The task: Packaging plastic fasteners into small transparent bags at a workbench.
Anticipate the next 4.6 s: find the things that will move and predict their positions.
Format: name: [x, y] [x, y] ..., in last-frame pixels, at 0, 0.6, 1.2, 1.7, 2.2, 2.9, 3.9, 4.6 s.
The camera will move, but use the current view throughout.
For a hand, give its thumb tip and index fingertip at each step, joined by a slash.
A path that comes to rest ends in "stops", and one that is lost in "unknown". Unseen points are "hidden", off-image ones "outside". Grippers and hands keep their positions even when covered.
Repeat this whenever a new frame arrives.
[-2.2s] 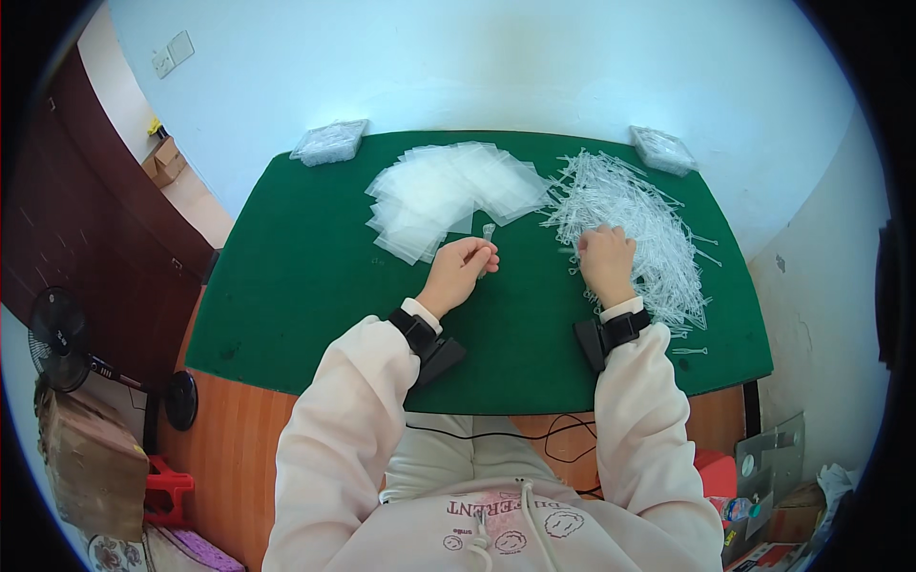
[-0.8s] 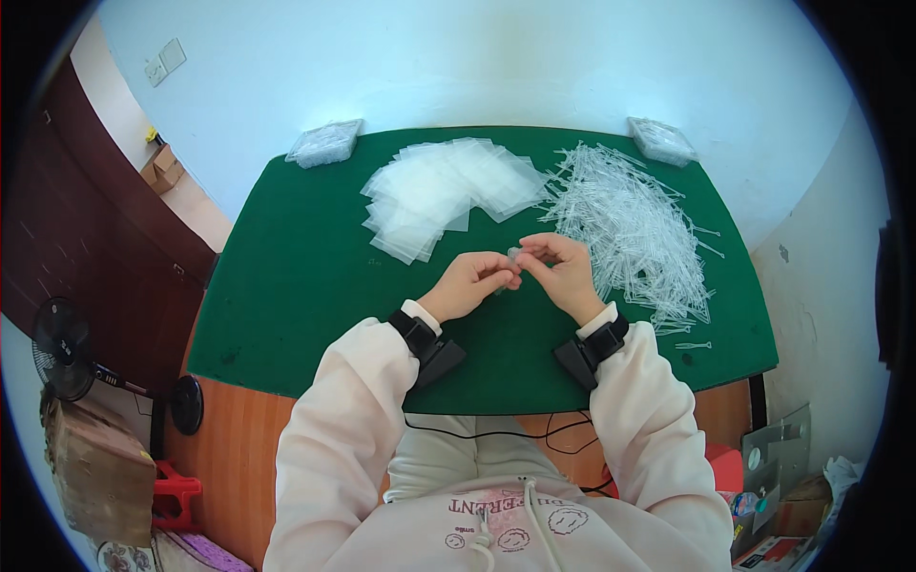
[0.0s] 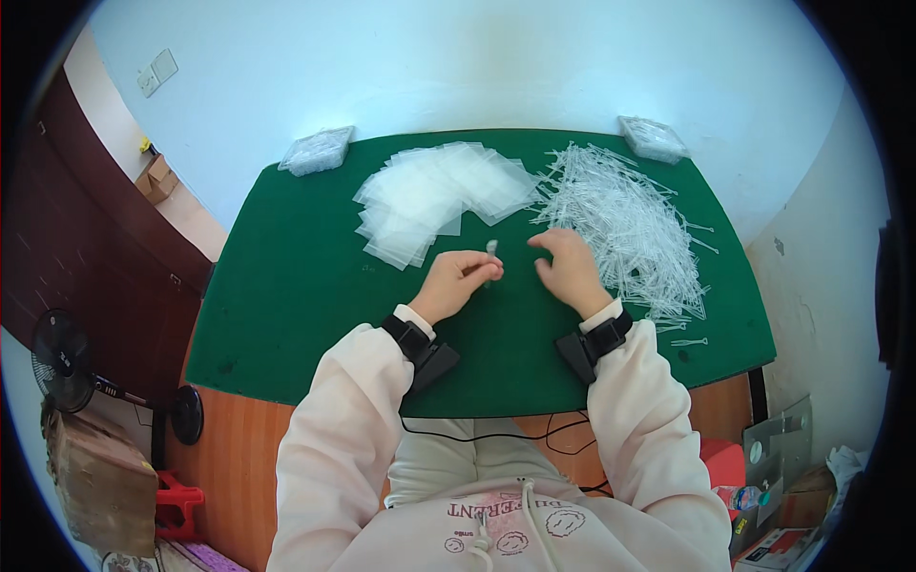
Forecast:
bundle of clear plastic fasteners: [491, 259] [488, 252] [489, 250] [487, 251] [485, 253] [504, 269] [491, 260] [461, 243]
clear plastic loop fastener: hidden hidden hidden [537, 243] [529, 261] [516, 275] [507, 259] [513, 269]
right hand: [542, 255]/[536, 249] [579, 244]/[572, 247] [591, 237]/[588, 239] [554, 244]/[552, 243] [538, 249]/[534, 241] [518, 262]/[514, 247] [516, 270]/[521, 263] [531, 278]/[533, 277]

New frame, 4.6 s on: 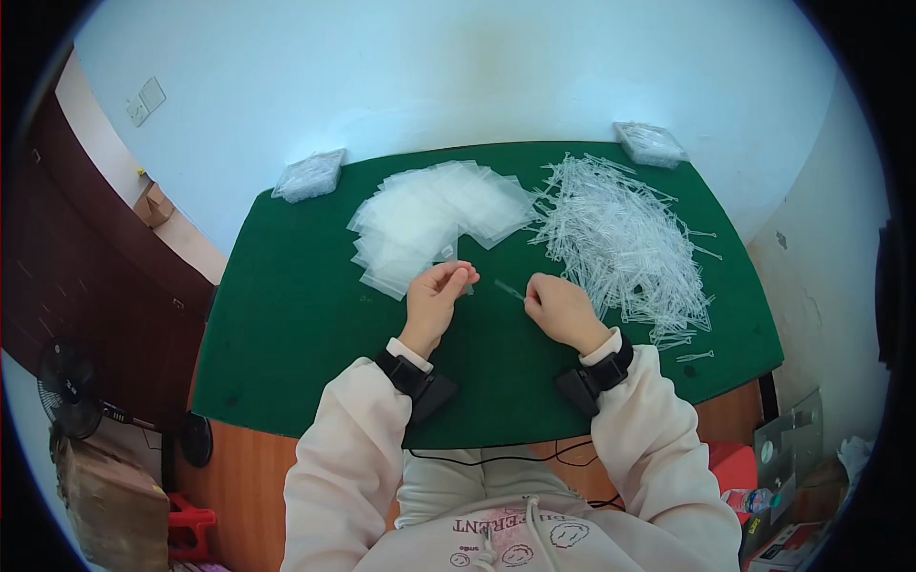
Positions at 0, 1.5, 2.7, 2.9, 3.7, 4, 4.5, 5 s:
bundle of clear plastic fasteners: [458, 269] [504, 295] [505, 300] [506, 299] [505, 296] [503, 291] [462, 263] [497, 289]
clear plastic loop fastener: hidden hidden hidden hidden hidden [556, 272] [497, 299] [509, 292]
left hand: [465, 271]/[472, 266] [505, 313]/[512, 305] unknown
right hand: [531, 301]/[533, 299] [514, 294]/[513, 285] [505, 308]/[513, 301] [505, 307]/[513, 301] [562, 270]/[573, 260] [556, 271]/[557, 267] [520, 300]/[518, 296] [521, 287]/[519, 274]

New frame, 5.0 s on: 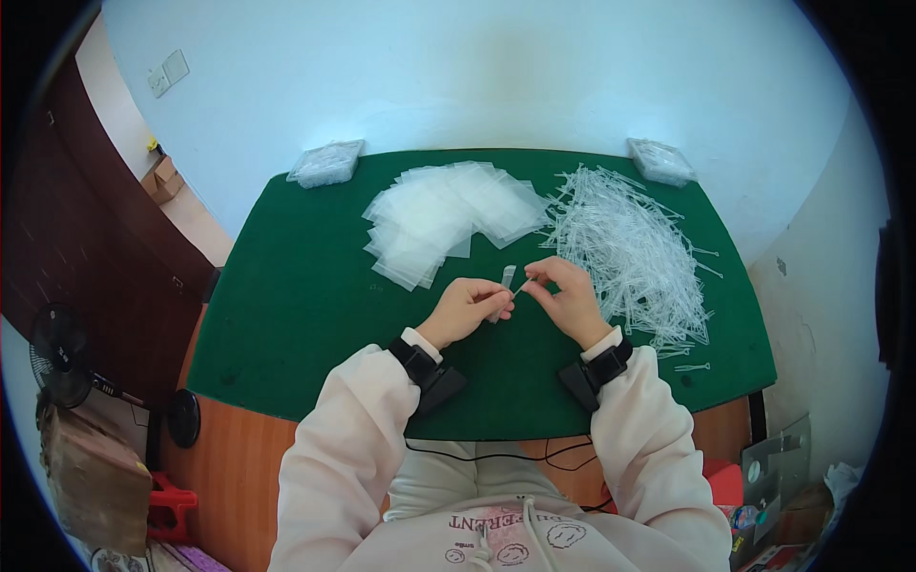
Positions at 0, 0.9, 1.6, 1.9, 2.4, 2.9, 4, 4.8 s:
clear plastic loop fastener: hidden hidden hidden [562, 283] [555, 277] [528, 295] hidden hidden
left hand: [505, 297]/[512, 298] [507, 308]/[511, 301] [509, 310]/[513, 305] [510, 310]/[513, 306] [510, 310]/[513, 305] [496, 290]/[500, 285] [515, 316]/[523, 316] [513, 315]/[515, 312]
right hand: [529, 287]/[529, 274] [523, 298]/[515, 279] [556, 290]/[565, 284] [566, 300]/[572, 295] [561, 280]/[565, 279] [538, 278]/[533, 271] [528, 292]/[522, 283] [563, 301]/[564, 298]

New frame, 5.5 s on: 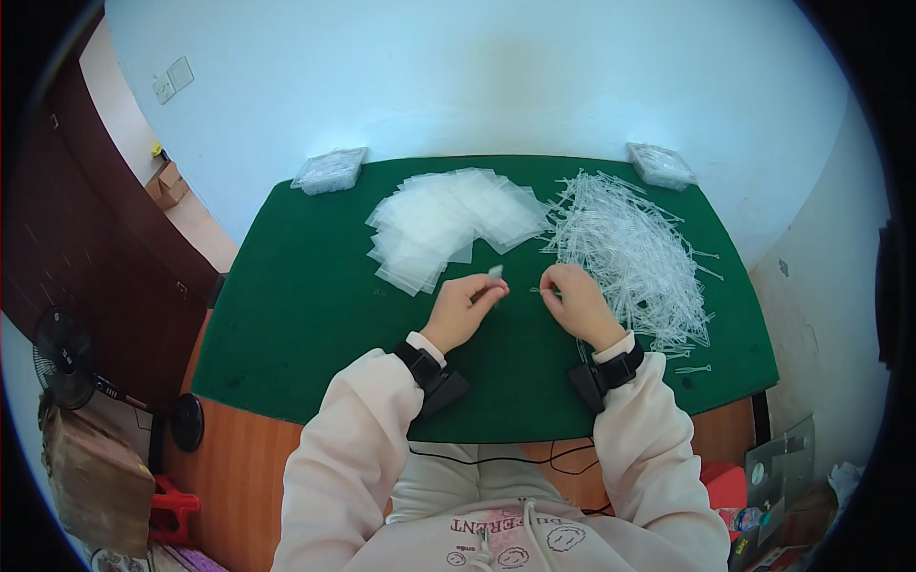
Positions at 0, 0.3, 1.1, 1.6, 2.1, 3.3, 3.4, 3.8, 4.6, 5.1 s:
bundle of clear plastic fasteners: [495, 279] [490, 275] [511, 304] [516, 313] [516, 301] [457, 257] [456, 253] [455, 247] [463, 259] [457, 259]
small transparent zip bag: hidden hidden hidden hidden hidden [502, 255] [505, 266] [506, 266] [508, 277] [493, 281]
clear plastic loop fastener: [542, 292] [539, 285] [521, 292] hidden hidden hidden hidden hidden hidden hidden
left hand: [502, 294]/[504, 291] [494, 287]/[498, 283] [514, 316]/[525, 319] [518, 325]/[528, 328] [514, 315]/[515, 311] [465, 259]/[472, 254] [463, 256]/[470, 251] [462, 250]/[467, 245] [467, 258]/[474, 253] [459, 256]/[467, 255]
right hand: [548, 290]/[547, 286] [539, 291]/[533, 283] [534, 295]/[527, 288] [529, 300]/[522, 291] [522, 304]/[518, 289] [512, 283]/[507, 281] [518, 297]/[509, 292] [481, 303]/[483, 264] [496, 295]/[519, 254] [486, 299]/[497, 248]

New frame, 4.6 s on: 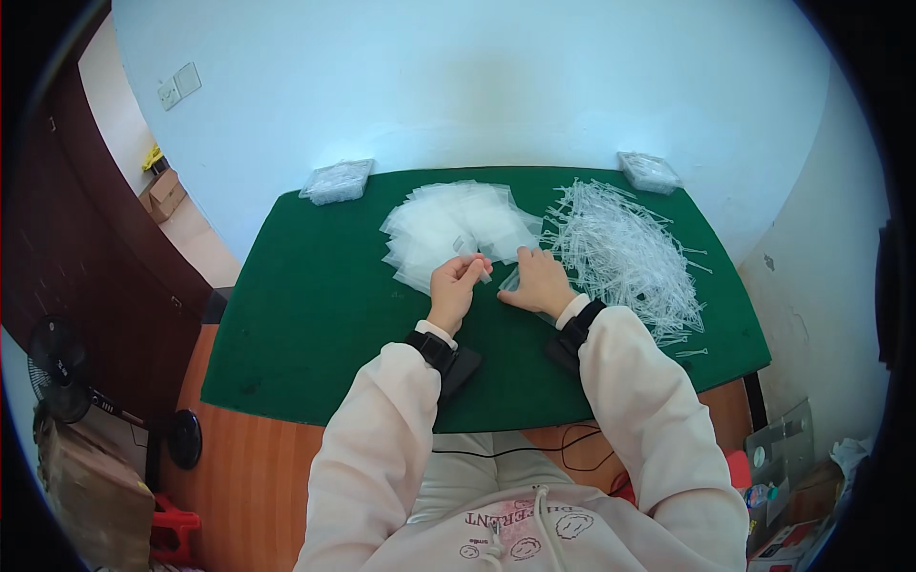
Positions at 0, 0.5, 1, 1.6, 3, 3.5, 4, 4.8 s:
bundle of clear plastic fasteners: [474, 262] [468, 262] [477, 274] [513, 317] [510, 316] [502, 292] [500, 294] [498, 300]
small transparent zip bag: [514, 279] [504, 280] [512, 307] [514, 366] [510, 319] [499, 291] stops
left hand: [478, 260]/[483, 257] [470, 259]/[476, 258] [482, 270]/[489, 271] [518, 317]/[520, 321] [503, 297]/[498, 291] [482, 266]/[480, 263] [482, 266]/[476, 260] [480, 268]/[481, 276]
right hand: [504, 296]/[523, 257] [497, 298]/[507, 249] [500, 290]/[512, 251] [507, 285]/[507, 294] [534, 251]/[519, 265] [517, 270]/[515, 280] [513, 279]/[516, 285] [507, 290]/[509, 280]

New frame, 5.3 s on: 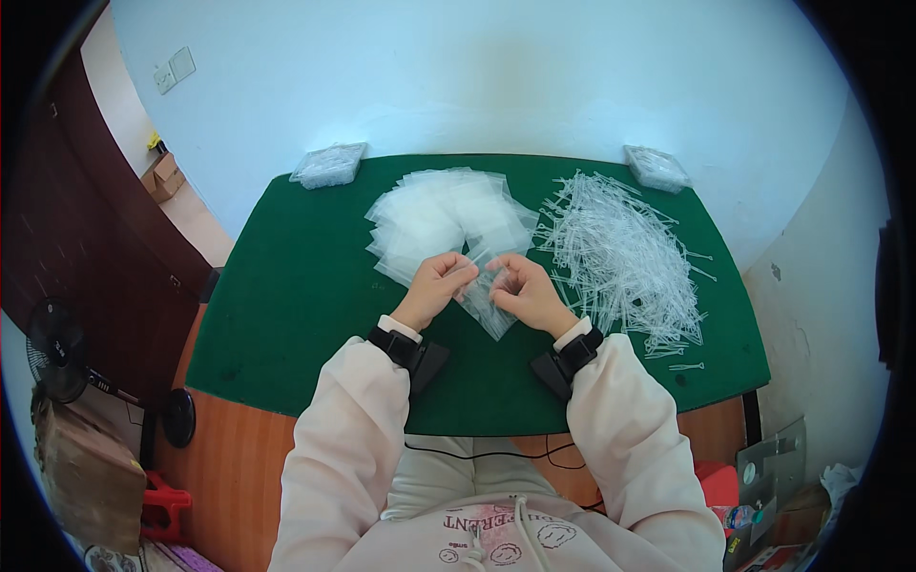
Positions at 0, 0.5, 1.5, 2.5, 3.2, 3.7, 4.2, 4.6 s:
bundle of clear plastic fasteners: [488, 302] [486, 304] [489, 279] [472, 275] [474, 313] [478, 317] [486, 337] [485, 336]
small transparent zip bag: [487, 296] [485, 299] [492, 272] [474, 272] [474, 308] [477, 312] [483, 331] [484, 331]
left hand: [474, 270]/[473, 276] [472, 269]/[472, 275] [458, 258]/[459, 265] [462, 263]/[466, 243] [466, 275]/[466, 281] [472, 281]/[469, 287] [485, 292]/[483, 295] [481, 291]/[478, 294]
right hand: [493, 293]/[489, 272] [491, 289]/[489, 292] [525, 246]/[527, 261] [491, 294]/[492, 256] [485, 313]/[471, 298] [492, 284]/[492, 290] stops

